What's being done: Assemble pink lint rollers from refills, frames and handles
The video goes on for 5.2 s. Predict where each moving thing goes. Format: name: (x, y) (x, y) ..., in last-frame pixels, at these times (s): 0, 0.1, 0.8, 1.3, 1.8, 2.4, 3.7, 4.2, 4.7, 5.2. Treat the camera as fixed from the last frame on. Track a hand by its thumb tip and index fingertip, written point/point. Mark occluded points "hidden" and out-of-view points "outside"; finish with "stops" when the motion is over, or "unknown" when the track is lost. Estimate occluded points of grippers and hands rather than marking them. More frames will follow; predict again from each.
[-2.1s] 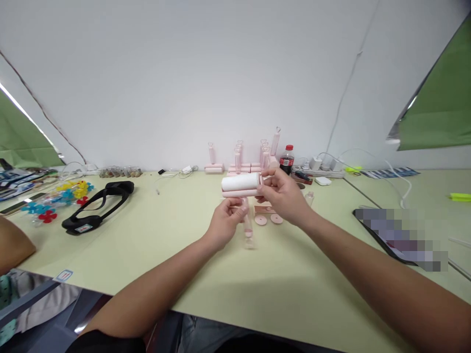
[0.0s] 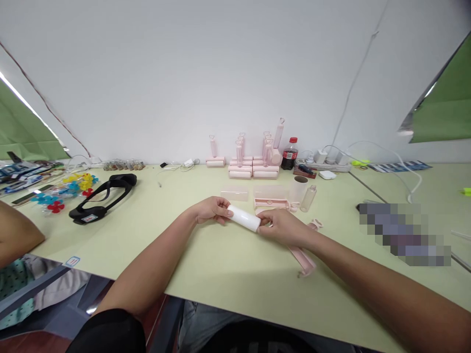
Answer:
white lint roller refill: (244, 219) (244, 221) (243, 222) (215, 195) (212, 186) (208, 182) stops
pink roller frame: (302, 260) (302, 260) (302, 260) (302, 260) (302, 260) (302, 260) (255, 228) (251, 227) (251, 225) (251, 233)
round pink end cap: (229, 211) (228, 214) (217, 224) stops
round pink end cap: (261, 226) (261, 227) (274, 245) (260, 235) (244, 217) hidden hidden hidden hidden hidden
left hand: (234, 216)/(230, 210) (233, 223)/(229, 214) (230, 227)/(228, 218) (213, 183)/(208, 187) (214, 179)/(212, 177) (226, 221)/(230, 219) (265, 217)/(261, 225) (256, 225)/(256, 226) (258, 220)/(254, 222) (258, 231)/(266, 225)
right hand: (260, 228)/(254, 229) (261, 226)/(258, 229) (271, 238)/(276, 242) (268, 241)/(277, 248) (248, 235)/(244, 228) (237, 222)/(241, 221) (260, 206)/(260, 196) (260, 229)/(265, 236) (261, 228)/(269, 235) (260, 236)/(270, 240)

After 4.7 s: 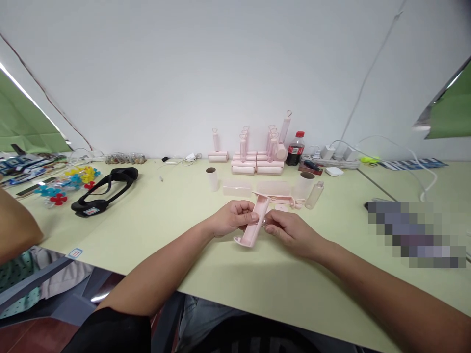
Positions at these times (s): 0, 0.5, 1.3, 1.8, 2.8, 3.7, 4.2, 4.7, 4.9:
pink roller frame: (254, 222) (253, 229) (237, 214) (233, 189) (239, 199) (239, 201) (235, 199) (228, 202) (228, 202)
clear pink roller handle: (266, 222) (267, 227) (277, 220) (230, 231) (223, 234) (223, 226) (237, 206) (280, 210) (285, 212)
left hand: (262, 217)/(257, 218) (262, 228)/(269, 222) (245, 223)/(252, 215) (227, 190)/(229, 189) (232, 196)/(236, 196) (232, 192)/(239, 193) (227, 183)/(232, 196) (259, 216)/(252, 226) (260, 214)/(255, 230)
right hand: (264, 225)/(272, 232) (263, 233)/(273, 237) (276, 224)/(285, 231) (227, 239)/(228, 219) (219, 241)/(218, 222) (217, 231)/(217, 213) (232, 209)/(236, 213) (277, 204)/(272, 212) (281, 208)/(273, 212)

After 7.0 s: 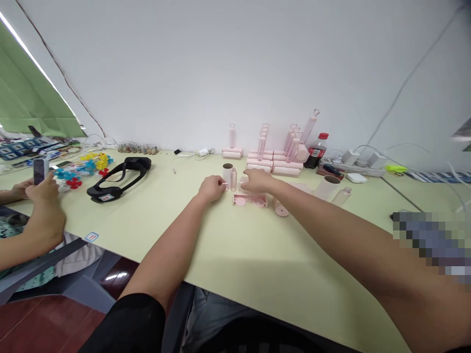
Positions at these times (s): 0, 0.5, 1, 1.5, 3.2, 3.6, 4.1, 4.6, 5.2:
white lint roller refill: (233, 154) (233, 154) (233, 154) (233, 154) hidden (245, 121) (325, 199) (274, 183) (266, 170)
pink roller frame: (233, 150) (233, 150) (233, 150) (233, 150) hidden (248, 109) (317, 191) (266, 179) (256, 176)
clear pink roller handle: (233, 137) (233, 137) (233, 137) (233, 137) hidden (240, 91) (285, 180) (258, 188) (248, 186)
translucent roller cover: hidden hidden hidden hidden hidden (251, 120) (413, 199) (372, 184) (305, 219)
left hand: (225, 187)/(224, 188) (229, 192)/(220, 180) (236, 206)/(226, 190) (236, 203)/(224, 189) unknown
right hand: (243, 187)/(242, 175) (242, 205)/(242, 182) (238, 199)/(244, 180) (253, 238)/(250, 218) (264, 252)/(256, 233) (275, 221)/(270, 206) (311, 211)/(316, 192) (324, 205)/(331, 176) (298, 230)/(288, 212)

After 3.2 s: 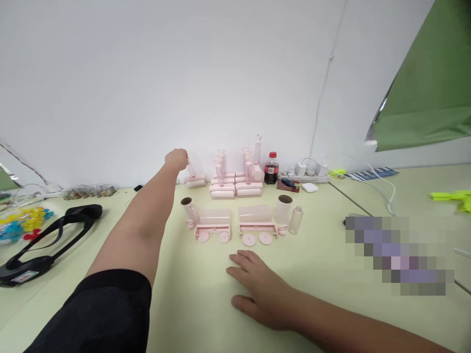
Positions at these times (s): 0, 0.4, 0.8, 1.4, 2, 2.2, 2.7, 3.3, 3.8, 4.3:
white lint roller refill: hidden (194, 156) (282, 229) (235, 215) (224, 203) (226, 204) (247, 222) (259, 254) (255, 260) (253, 261)
pink roller frame: hidden (190, 148) (271, 230) (223, 218) (211, 218) (213, 218) (232, 234) (238, 270) (225, 274) (218, 279)
clear pink roller handle: hidden (176, 134) (230, 223) (213, 230) (201, 229) (204, 230) (221, 242) (219, 288) (216, 297) (212, 296)
translucent roller cover: hidden (194, 158) (313, 279) (284, 247) (257, 269) (257, 261) (249, 285) stops
right hand: (238, 303)/(229, 275) (242, 260)/(237, 240) (270, 246)/(273, 221) (281, 235)/(281, 202) (269, 262)/(258, 242) (268, 257)/(259, 235) (265, 256)/(259, 223) (256, 269)/(250, 240) (256, 280)/(250, 251) (255, 280)/(247, 253)

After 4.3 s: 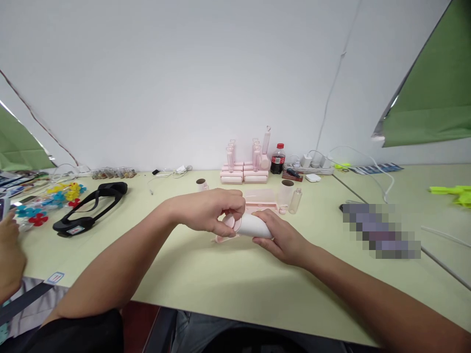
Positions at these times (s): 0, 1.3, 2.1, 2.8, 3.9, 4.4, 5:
white lint roller refill: (254, 226) (264, 210) (256, 219) (259, 218) (268, 217) (262, 220) (245, 197)
pink roller frame: (229, 223) (241, 219) (207, 241) (210, 244) stops
clear pink roller handle: (223, 237) (233, 218) hidden hidden (188, 228) stops
round pink end cap: (238, 225) (258, 198) (239, 212) (239, 215) (242, 206) hidden hidden
left hand: (232, 234)/(234, 225) (242, 212)/(247, 206) (222, 220)/(223, 225) (238, 219)/(245, 210) (246, 213)/(245, 200) (256, 234)/(261, 202) (240, 210)/(234, 192)
right hand: (254, 239)/(249, 219) (259, 222)/(262, 202) (255, 231)/(252, 211) (261, 227)/(254, 208) (277, 206)/(266, 205) (270, 205)/(258, 208) (262, 229)/(263, 231)

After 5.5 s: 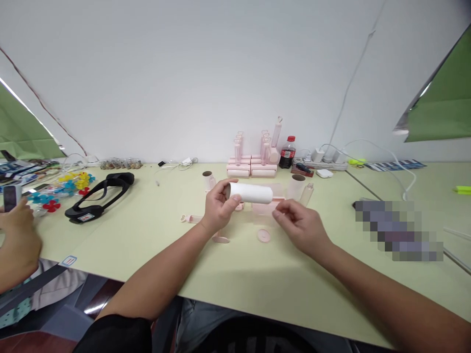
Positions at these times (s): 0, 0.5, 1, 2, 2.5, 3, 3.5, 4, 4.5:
white lint roller refill: (251, 193) (258, 203) (260, 203) (278, 213) (294, 210) (306, 208) (310, 205) stops
pink roller frame: (220, 237) (220, 237) (220, 237) (220, 237) (220, 237) (220, 229) (234, 229) (273, 229) (277, 212)
clear pink roller handle: (194, 219) (194, 219) (194, 219) (194, 219) (194, 219) (209, 219) (223, 220) (258, 222) (242, 205)
left hand: (241, 196)/(238, 183) (246, 197)/(245, 191) (253, 201)/(249, 193) (276, 228)/(269, 198) (264, 242)/(274, 226) (234, 211)/(237, 208) (228, 230)/(228, 228) (266, 239)/(270, 228) (254, 218)/(252, 209)
right hand: (273, 213)/(274, 214) (274, 214)/(267, 202) (279, 207)/(272, 201) (279, 222)/(276, 207) unknown

